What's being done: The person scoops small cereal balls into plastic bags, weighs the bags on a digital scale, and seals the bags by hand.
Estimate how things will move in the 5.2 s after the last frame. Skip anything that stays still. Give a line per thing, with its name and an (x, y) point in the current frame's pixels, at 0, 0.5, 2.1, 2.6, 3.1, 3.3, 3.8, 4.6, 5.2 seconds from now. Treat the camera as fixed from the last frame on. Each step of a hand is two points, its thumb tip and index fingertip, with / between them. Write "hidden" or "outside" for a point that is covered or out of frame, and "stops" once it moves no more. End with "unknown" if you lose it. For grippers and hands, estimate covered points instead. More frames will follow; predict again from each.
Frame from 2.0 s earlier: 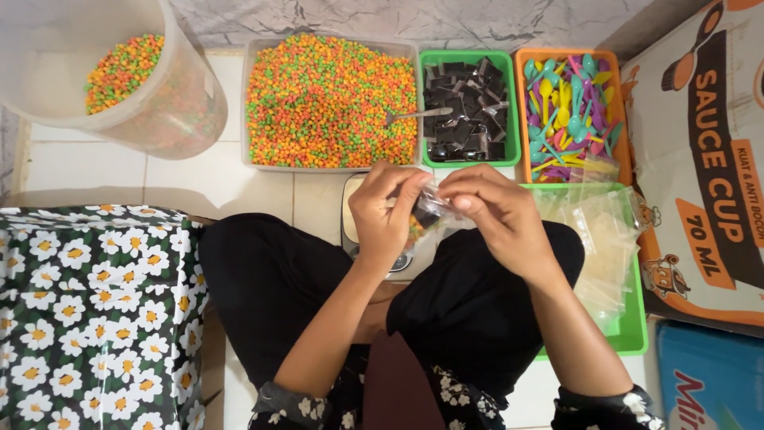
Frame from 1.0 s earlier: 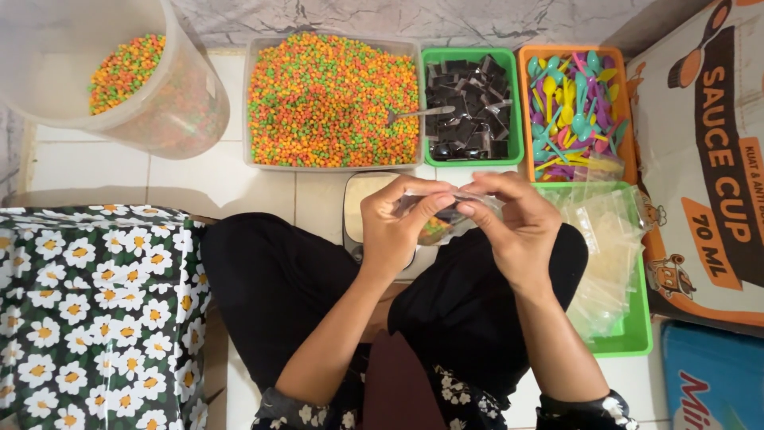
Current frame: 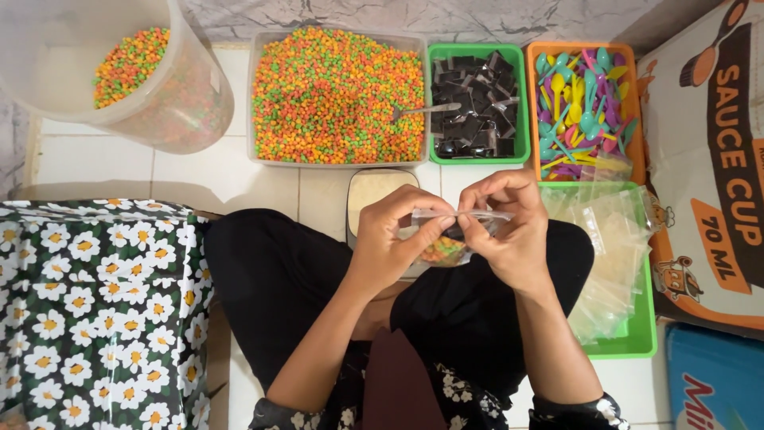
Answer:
filled clear zip bag of cereal: (446, 239) (445, 246) (28, 399) (38, 392) (28, 392) stops
left hand: (452, 219)/(454, 210) (448, 224)/(448, 215) outside outside outside (105, 235)/(99, 222) (278, 205)/(276, 191) (272, 198)/(271, 183) (370, 196)/(376, 186)

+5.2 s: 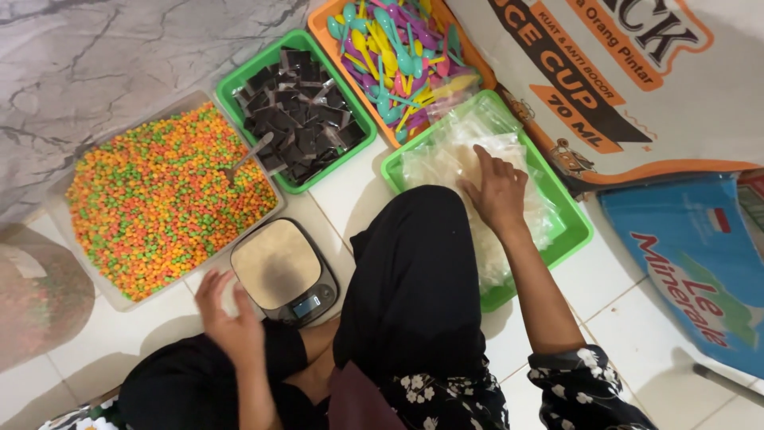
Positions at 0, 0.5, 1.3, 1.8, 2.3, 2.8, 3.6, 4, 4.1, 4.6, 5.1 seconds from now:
small clear zip bag: hidden (486, 187) (286, 264) (280, 276) (290, 273) (283, 274) (275, 264) (235, 261) (238, 263) (237, 267) (252, 258)
left hand: (234, 284)/(232, 273) (327, 260)/(333, 249) (316, 260)/(251, 242) (296, 262)/(246, 256) (293, 263)/(245, 255) (291, 258)/(242, 253) (315, 273)/(237, 238) (276, 271)/(270, 277) (270, 272)/(271, 280) (266, 266)/(267, 268) (265, 267)/(267, 280)
right hand: (463, 182)/(476, 149) (489, 166)/(483, 152) (309, 269)/(298, 256) (297, 270)/(287, 260) (313, 272)/(301, 256) (308, 283)/(292, 254) (292, 260)/(277, 241) (267, 261)/(261, 271) (268, 261)/(263, 274) (257, 266)/(255, 271) (257, 243)/(257, 250)

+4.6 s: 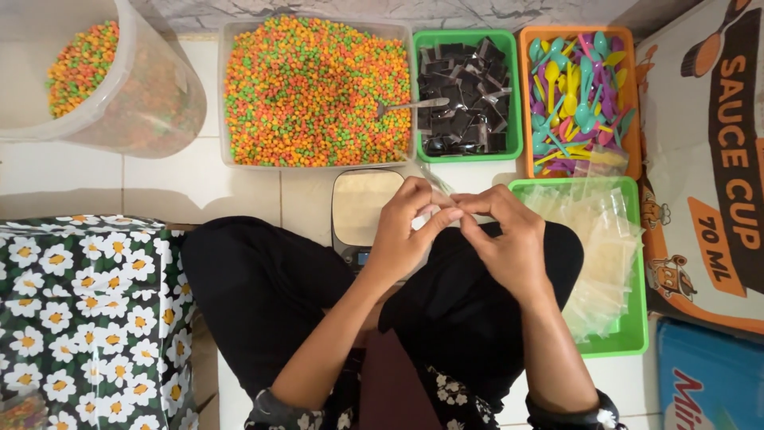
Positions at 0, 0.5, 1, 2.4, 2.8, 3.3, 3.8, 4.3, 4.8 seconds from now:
small clear zip bag: (434, 197) (440, 197) (415, 230) (468, 205) (471, 193) (514, 164) (532, 156) (510, 173) (428, 235)
yellow plastic spoon: hidden hidden hidden hidden hidden hidden (573, 93) (604, 114) (447, 221)
left hand: (461, 211)/(448, 213) (441, 211)/(433, 222) (430, 272)/(434, 178) (492, 224)/(479, 189) (498, 207)/(482, 174) (540, 179)/(526, 140) (557, 173)/(544, 132) (535, 190)/(533, 148) (471, 232)/(488, 209)
right hand: (458, 206)/(459, 210) (461, 188)/(454, 194) (442, 232)/(415, 224) (484, 204)/(486, 187) (611, 140)/(609, 147) (580, 115)/(585, 107) (561, 107)/(569, 104) (584, 120)/(679, 76) (471, 210)/(471, 197)

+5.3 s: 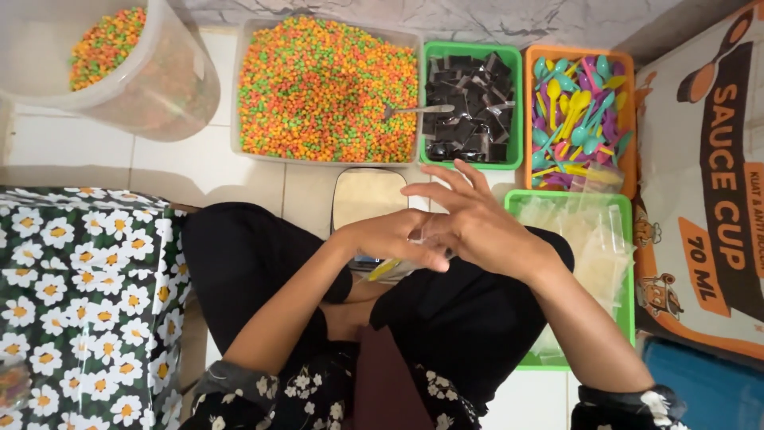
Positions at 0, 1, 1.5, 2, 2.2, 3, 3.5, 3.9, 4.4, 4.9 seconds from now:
small clear zip bag: (403, 253) (279, 141) (323, 117) (320, 111) (319, 104) (324, 105) (295, 72) (316, 96) (319, 95) (307, 67)
yellow plastic spoon: (389, 264) hidden hidden hidden hidden (291, 133) (293, 130) (294, 127) (296, 124) hidden
metal spoon: (419, 110) (414, 104) (394, 95) (363, 87) (406, 69) (375, 87) (423, 84) (404, 95) (362, 100) (417, 59)
left hand: (444, 271)/(462, 248) (309, 141)/(273, 112) (345, 123)/(320, 87) (350, 114)/(320, 73) (336, 112)/(314, 72) (354, 108)/(326, 69) (325, 74)/(284, 38) (339, 100)/(308, 60) (355, 97)/(325, 56) (342, 76)/(301, 27)
right hand: (427, 240)/(428, 238) (432, 95)/(436, 86) (428, 80)/(422, 74) (390, 80)/(384, 67) (432, 64)/(428, 53) (397, 77)/(391, 71) (441, 73)/(437, 65) (435, 84)/(432, 78) (375, 97)/(368, 82) (445, 65)/(442, 50)

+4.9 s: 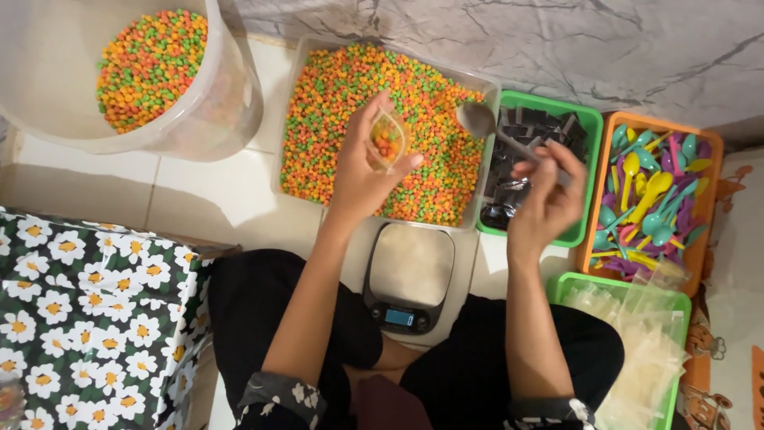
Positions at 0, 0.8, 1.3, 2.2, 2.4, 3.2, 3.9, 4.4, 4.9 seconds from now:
small clear zip bag: (386, 140) (418, 321) (439, 280) (418, 266) (418, 266) (417, 267) (454, 374) (416, 305) (489, 260)
yellow plastic spoon: hidden hidden (436, 282) (420, 273) (420, 273) (420, 272) hidden hidden hidden
metal spoon: (509, 140) (483, 177) stops
left hand: (427, 160)/(388, 94) (422, 330)/(470, 225) (297, 236)/(291, 211) (310, 245)/(300, 223) (310, 246)/(300, 225) (310, 254)/(309, 227) (443, 423)/(488, 338) (442, 348)/(442, 282) (504, 294)/(501, 234)
right hand: (549, 165)/(549, 147) (455, 329)/(454, 298) (475, 279)/(479, 277) (498, 262)/(502, 256) (510, 261)/(513, 255) (463, 262)/(469, 254) (472, 412)/(472, 412) (568, 235)/(576, 222) (538, 228)/(538, 217)

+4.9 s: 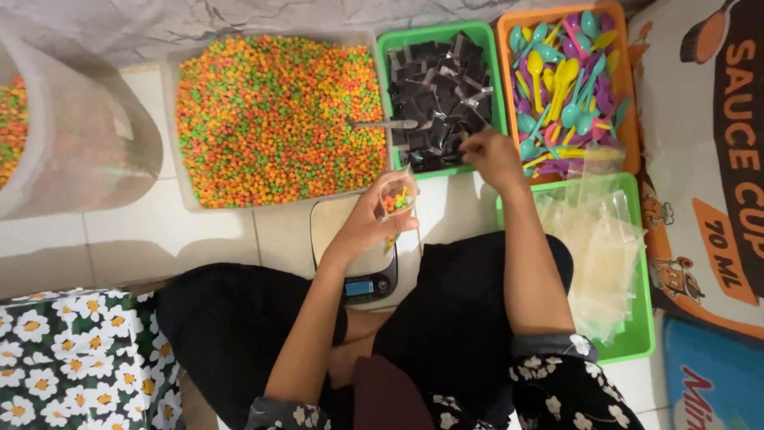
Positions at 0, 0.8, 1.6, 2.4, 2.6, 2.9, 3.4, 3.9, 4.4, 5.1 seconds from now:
small clear zip bag: (396, 203) (417, 196) (420, 268) (375, 342) (375, 345) (386, 351) (400, 346) (401, 352) (390, 348) (383, 357)
small dark sachet: (458, 148) (458, 140) (422, 274) (396, 327) (394, 334) (406, 335) (414, 329) (411, 331) (391, 330) (393, 344)
left hand: (415, 230)/(403, 175) (433, 220)/(434, 172) (399, 299)/(447, 244) (379, 347)/(436, 304) (377, 336)/(427, 315) (383, 359)/(439, 324) (413, 327)/(432, 296) (408, 306)/(414, 298) (377, 306)/(396, 295) (377, 319)/(400, 297)
right hand: (464, 157)/(460, 146) (465, 141)/(465, 136) (441, 268)/(437, 259) (400, 304)/(407, 311) (402, 330)/(393, 320) (412, 323)/(414, 317) (430, 312)/(425, 302) (426, 308)/(415, 306) (416, 337)/(422, 312) (416, 357)/(406, 343)

